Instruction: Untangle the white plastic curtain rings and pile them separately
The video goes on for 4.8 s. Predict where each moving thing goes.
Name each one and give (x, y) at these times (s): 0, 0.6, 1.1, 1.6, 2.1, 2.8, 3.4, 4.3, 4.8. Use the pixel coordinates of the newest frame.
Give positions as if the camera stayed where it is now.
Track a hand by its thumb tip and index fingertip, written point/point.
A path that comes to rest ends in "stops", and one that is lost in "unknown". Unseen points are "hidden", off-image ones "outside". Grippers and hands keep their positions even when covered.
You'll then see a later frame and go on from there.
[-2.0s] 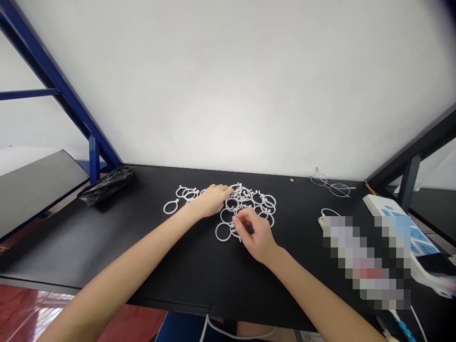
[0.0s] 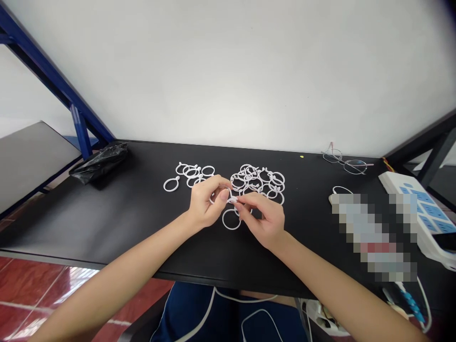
white plastic curtain ring: (222, 197) (224, 196) (224, 199) (223, 202) (198, 169) hidden hidden hidden hidden
white plastic curtain ring: (215, 205) (215, 205) (215, 205) (215, 205) (215, 205) (215, 205) (219, 208) (237, 191) (228, 192)
left hand: (228, 188)/(233, 192) (224, 182)/(231, 194) (218, 177)/(232, 197) (220, 181)/(231, 203) (213, 162)/(206, 170) (192, 170)/(189, 168) (206, 184)/(212, 182) (231, 188)/(246, 186) (230, 193)/(238, 194)
right hand: (238, 206)/(235, 202) (237, 209)/(231, 208) (234, 208)/(234, 218) (233, 214)/(237, 227) (239, 202)/(239, 207) (242, 201)/(239, 206) (223, 219)/(221, 219) (242, 201)/(239, 208) (235, 207)/(236, 214)

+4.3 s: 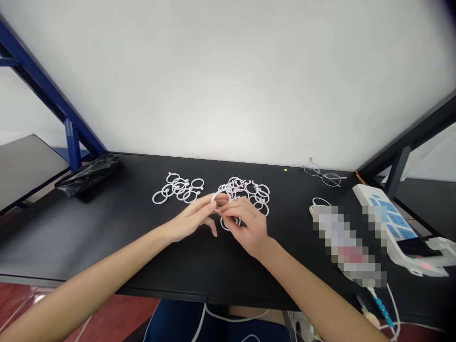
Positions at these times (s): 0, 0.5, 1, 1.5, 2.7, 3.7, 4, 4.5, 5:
white plastic curtain ring: (221, 202) (212, 204) (211, 208) (214, 213) (209, 209) (208, 211) (207, 209) (189, 188) hidden
left hand: (215, 200)/(230, 198) (213, 205)/(222, 205) (212, 205)/(212, 201) (222, 221)/(221, 202) (214, 220)/(218, 199) (213, 225)/(217, 202) (213, 222)/(216, 202) (196, 187)/(188, 185) (188, 188)/(176, 190)
right hand: (225, 212)/(221, 218) (219, 218)/(218, 224) (223, 217)/(221, 211) (224, 211)/(219, 209) (231, 212)/(224, 214) (230, 218)/(222, 213) (225, 221)/(222, 210) (228, 216)/(224, 213) (229, 215)/(225, 214)

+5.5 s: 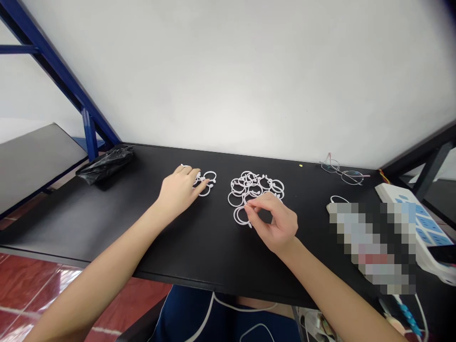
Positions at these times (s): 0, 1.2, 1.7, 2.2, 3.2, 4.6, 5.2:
white plastic curtain ring: (236, 199) (238, 199) (240, 201) (241, 203) (232, 197) (228, 204) (228, 204)
left hand: (208, 181)/(201, 176) (229, 204)/(235, 202) (231, 208)/(236, 206) (230, 208)/(235, 209) (232, 208)/(235, 188) (226, 213)/(236, 197) (225, 211)/(237, 197)
right hand: (250, 208)/(247, 208) (257, 203)/(257, 202) (257, 202)/(250, 186) (252, 203)/(244, 194) (248, 203)/(245, 207) (244, 216)/(252, 230) (245, 216)/(253, 230)

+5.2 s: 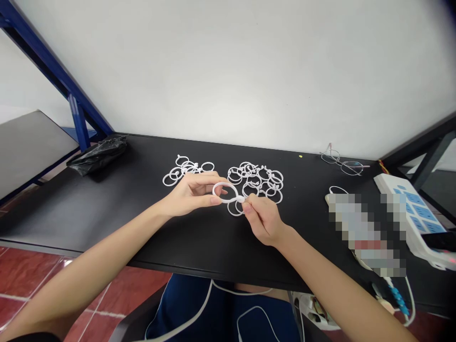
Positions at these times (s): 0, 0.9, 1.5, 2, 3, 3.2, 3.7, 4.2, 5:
white plastic curtain ring: (225, 192) (225, 190) (219, 181) (196, 175) hidden hidden hidden hidden hidden
white plastic curtain ring: (235, 207) (235, 207) (235, 207) (235, 207) (236, 202) (236, 191) (233, 193) (228, 190) (223, 191)
left hand: (222, 201)/(235, 186) (223, 201)/(232, 183) (220, 189)/(220, 175) (203, 182)/(196, 175) (223, 189)/(222, 180) (229, 205)/(233, 181) (230, 190)/(238, 189) (231, 206)/(237, 179) (228, 204)/(233, 186)
right hand: (244, 205)/(252, 220) (240, 202)/(256, 223) (244, 197)/(258, 220) (249, 195)/(260, 220) (236, 209)/(233, 194) (236, 201)/(237, 182) (233, 204)/(236, 184) (243, 194)/(241, 190) (243, 195)/(246, 202)

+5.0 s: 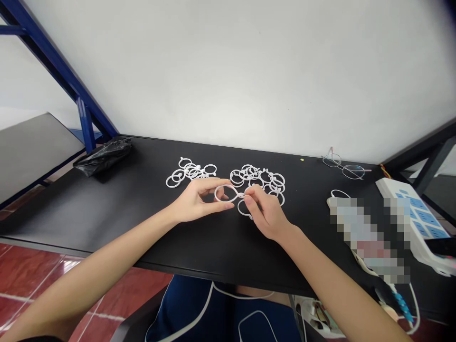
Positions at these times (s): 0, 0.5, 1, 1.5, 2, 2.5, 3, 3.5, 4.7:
white plastic curtain ring: (226, 194) (226, 196) (226, 194) (227, 195) (229, 197) (230, 201) (207, 181) hidden hidden
left hand: (230, 206)/(235, 189) (230, 209)/(236, 192) (230, 207)/(235, 189) (231, 209)/(237, 191) (232, 211)/(241, 195) (234, 212)/(243, 197) (213, 185)/(210, 177) (212, 187)/(207, 178) (220, 186)/(220, 183)
right hand: (245, 198)/(248, 205) (242, 201)/(247, 212) (240, 206)/(249, 210) (244, 201)/(243, 208) (245, 202)/(244, 209) (245, 200)/(245, 208) (242, 197)/(246, 204) (232, 207)/(230, 190) (243, 192)/(242, 197)

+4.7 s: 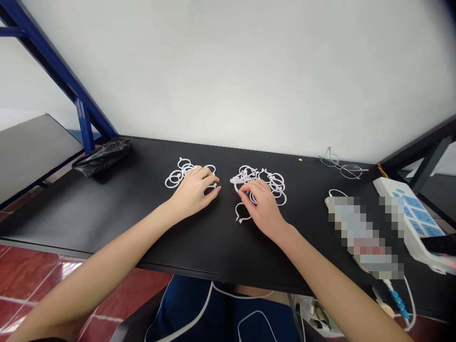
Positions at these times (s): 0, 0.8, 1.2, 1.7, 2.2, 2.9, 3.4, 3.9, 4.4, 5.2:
white plastic curtain ring: (242, 185) (248, 181) (244, 183) (243, 183) (242, 185) (244, 183) (248, 184) (249, 186) (254, 182) (236, 193)
white plastic curtain ring: (237, 181) (246, 188) (238, 189) (235, 184) (236, 183) (236, 182) (234, 180) (229, 176) (235, 184) (233, 189)
left hand: (219, 186)/(219, 183) (225, 194)/(229, 186) (234, 211)/(241, 198) (230, 204)/(240, 178) (232, 213)/(243, 178) (231, 212)/(242, 177) (231, 211)/(241, 174) (229, 202)/(233, 166) (230, 207)/(239, 184) (232, 202)/(233, 173)
right hand: (241, 192)/(240, 197) (253, 187)/(250, 188) (249, 188)/(244, 189) (248, 185)/(245, 190) (246, 184)/(249, 188) (243, 188)/(250, 169) (240, 190)/(247, 183) (244, 187)/(249, 185) (261, 176)/(264, 179) (242, 189)/(241, 188)

